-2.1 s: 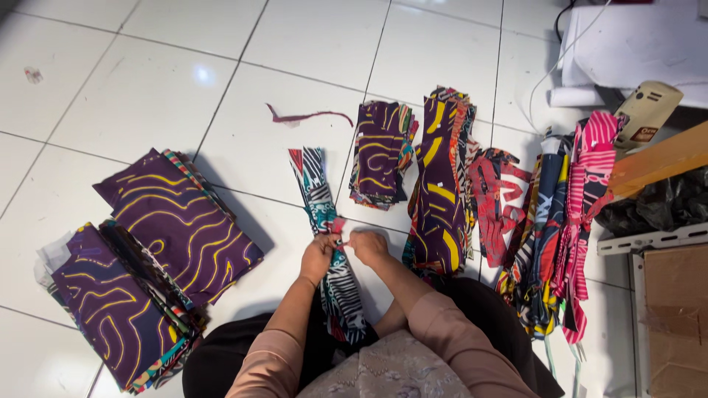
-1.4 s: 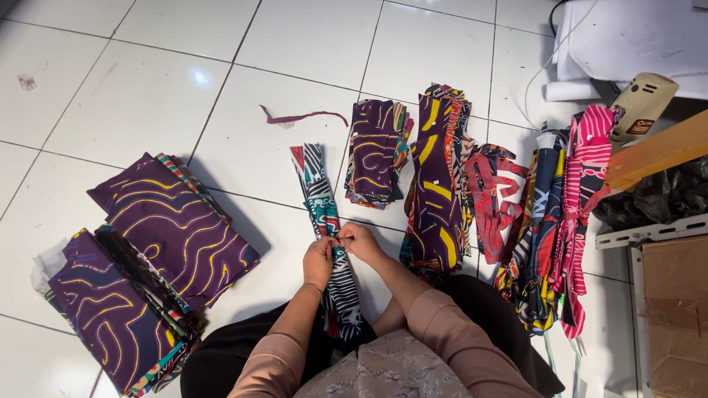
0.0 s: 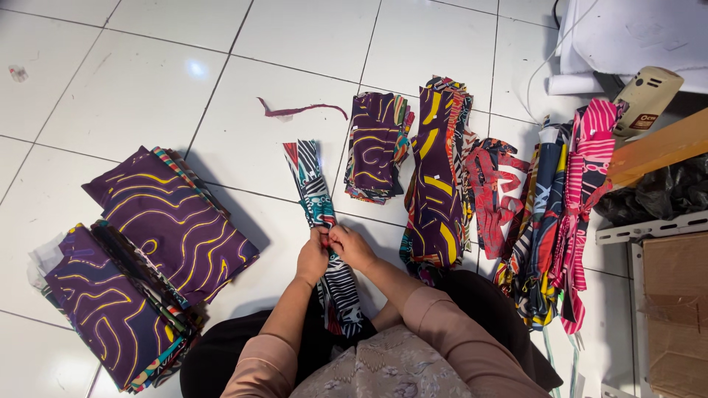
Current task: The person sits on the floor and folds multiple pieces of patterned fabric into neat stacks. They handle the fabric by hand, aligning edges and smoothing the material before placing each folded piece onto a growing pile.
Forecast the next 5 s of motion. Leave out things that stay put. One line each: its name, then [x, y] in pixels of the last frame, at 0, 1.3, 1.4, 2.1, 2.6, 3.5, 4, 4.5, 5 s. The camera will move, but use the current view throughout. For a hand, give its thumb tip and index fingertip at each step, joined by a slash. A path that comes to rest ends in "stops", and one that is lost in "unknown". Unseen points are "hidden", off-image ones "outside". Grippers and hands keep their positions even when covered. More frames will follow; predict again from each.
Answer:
teal zebra-print fabric bundle with red tie: [325, 237] [326, 237] [324, 237] [323, 238] [325, 215] [580, 218] [579, 210] stops
large purple fabric panel with thin yellow lines: [171, 224] [171, 224] [171, 224] [171, 224] [171, 224] [171, 224] [171, 224] [171, 224] [200, 234]
purple patterned fabric panel with white tab: [105, 306] [105, 306] [105, 306] [105, 306] [105, 306] [105, 306] [105, 306] [83, 305] [97, 304]
left hand: [324, 246]/[324, 231] [328, 242]/[321, 234] [326, 242]/[321, 235] [317, 241]/[321, 238] [329, 228]/[327, 220] [343, 279]/[339, 262] [223, 284]/[208, 275] [156, 323]/[112, 328] [189, 266]/[216, 264]
right hand: [332, 244]/[332, 235] [336, 246]/[334, 237] [333, 252]/[330, 245] [340, 263]/[345, 261] [332, 250]/[346, 222] [599, 228]/[603, 221] [438, 213]/[441, 201] [252, 248]/[256, 227] [253, 247]/[240, 233]

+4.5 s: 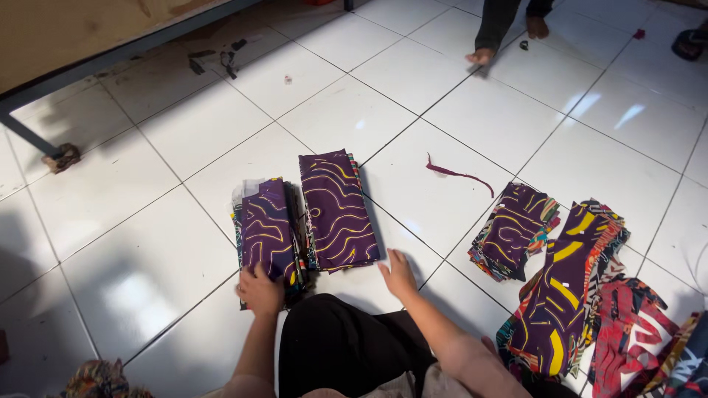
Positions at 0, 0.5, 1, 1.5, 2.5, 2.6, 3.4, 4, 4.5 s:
large purple fabric panel with thin yellow lines: [336, 210] [354, 230] [425, 256] [431, 258] [442, 228] [442, 228] hidden hidden hidden
purple patterned fabric panel with white tab: [267, 234] [267, 240] [267, 240] [270, 231] [408, 299] [423, 291] [440, 265] [439, 266] [439, 272]
left hand: [283, 277]/[260, 263] [331, 248]/[343, 260] [401, 271]/[390, 248] [296, 269]/[284, 267] [403, 292]/[388, 272] [403, 272]/[392, 259] [416, 278]/[407, 255] [418, 273]/[411, 256] [416, 276]/[408, 266]
right hand: [377, 262]/[387, 248] [388, 260]/[381, 244] [446, 312]/[454, 280] [451, 307]/[461, 291] [423, 296]/[410, 261] [440, 278]/[434, 242] [473, 253]/[486, 245] [499, 237]/[503, 248] [505, 240]/[507, 234]

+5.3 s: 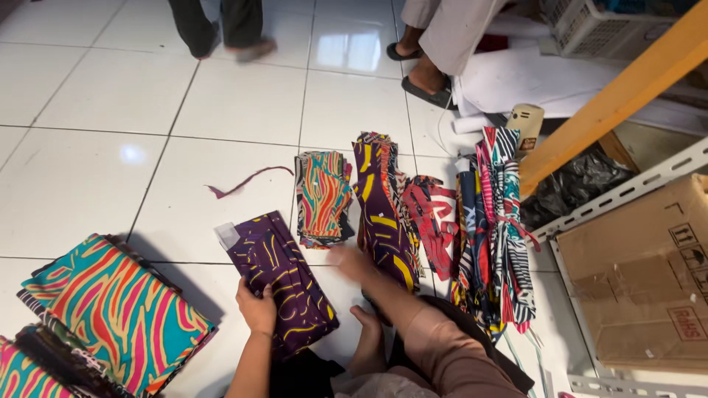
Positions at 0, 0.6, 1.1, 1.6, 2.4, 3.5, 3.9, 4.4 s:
purple patterned fabric panel with white tab: [279, 284] [273, 282] [273, 282] [273, 282] [273, 282] [248, 278] [297, 299] [301, 306]
long purple fabric piece with bold yellow marks: [382, 216] [377, 226] [378, 225] [379, 218] [374, 206] [271, 294] [268, 290] [267, 286]
left hand: [270, 289]/[247, 280] [365, 291]/[364, 288] [372, 287]/[364, 289] [368, 267]/[370, 275] [365, 234]/[374, 237] [277, 331]/[274, 326] [277, 318]/[237, 315] [274, 319]/[265, 316]
right hand: [333, 270]/[333, 262] [387, 251]/[384, 241] [390, 262]/[384, 252] [388, 279]/[377, 255] [383, 257]/[380, 253] [264, 259]/[261, 238] [254, 265]/[252, 258] [257, 266]/[250, 235]

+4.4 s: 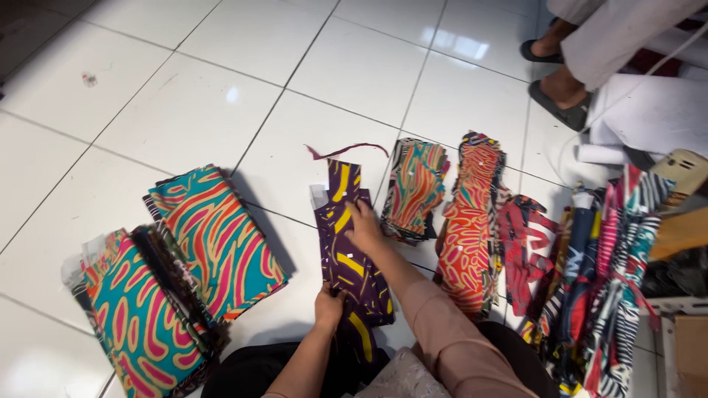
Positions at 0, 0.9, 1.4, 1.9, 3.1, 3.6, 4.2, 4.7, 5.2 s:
purple patterned fabric panel with white tab: [374, 285] [381, 279] [381, 279] [381, 279] [363, 256] [354, 257] [360, 249] [350, 257] [340, 257]
long purple fabric piece with bold yellow marks: [350, 256] [352, 256] [352, 256] [352, 256] [353, 266] [352, 251] [350, 248] [346, 254] [334, 249]
red fabric tie strip: hidden [555, 249] [612, 226] [454, 394] [354, 347] [362, 298] [360, 289] [403, 341] [371, 316]
left hand: [346, 288]/[337, 282] [323, 293]/[315, 279] [331, 306]/[330, 289] [410, 365]/[414, 347] [333, 288]/[323, 288] [348, 270]/[337, 267] [344, 268]/[346, 263] [379, 361]/[374, 352] [339, 264]/[326, 250]
right hand: [345, 234]/[347, 203] [536, 249]/[537, 246] [626, 209]/[625, 204] [438, 322]/[434, 321] [376, 265]/[382, 254] [350, 228]/[358, 218] [358, 285]/[351, 274] [368, 275]/[385, 254] [369, 277]/[359, 254]

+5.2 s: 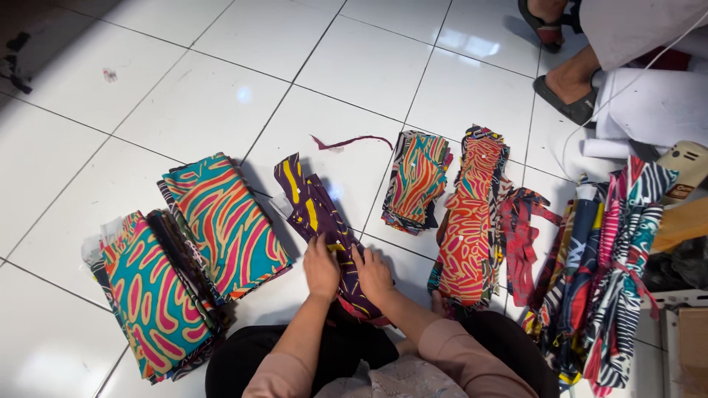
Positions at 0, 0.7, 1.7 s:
left hand: [333, 253]/[322, 238] [311, 216]/[297, 220] [309, 204]/[296, 208]
right hand: [363, 266]/[354, 243] [367, 251]/[370, 235] [365, 247]/[367, 232]

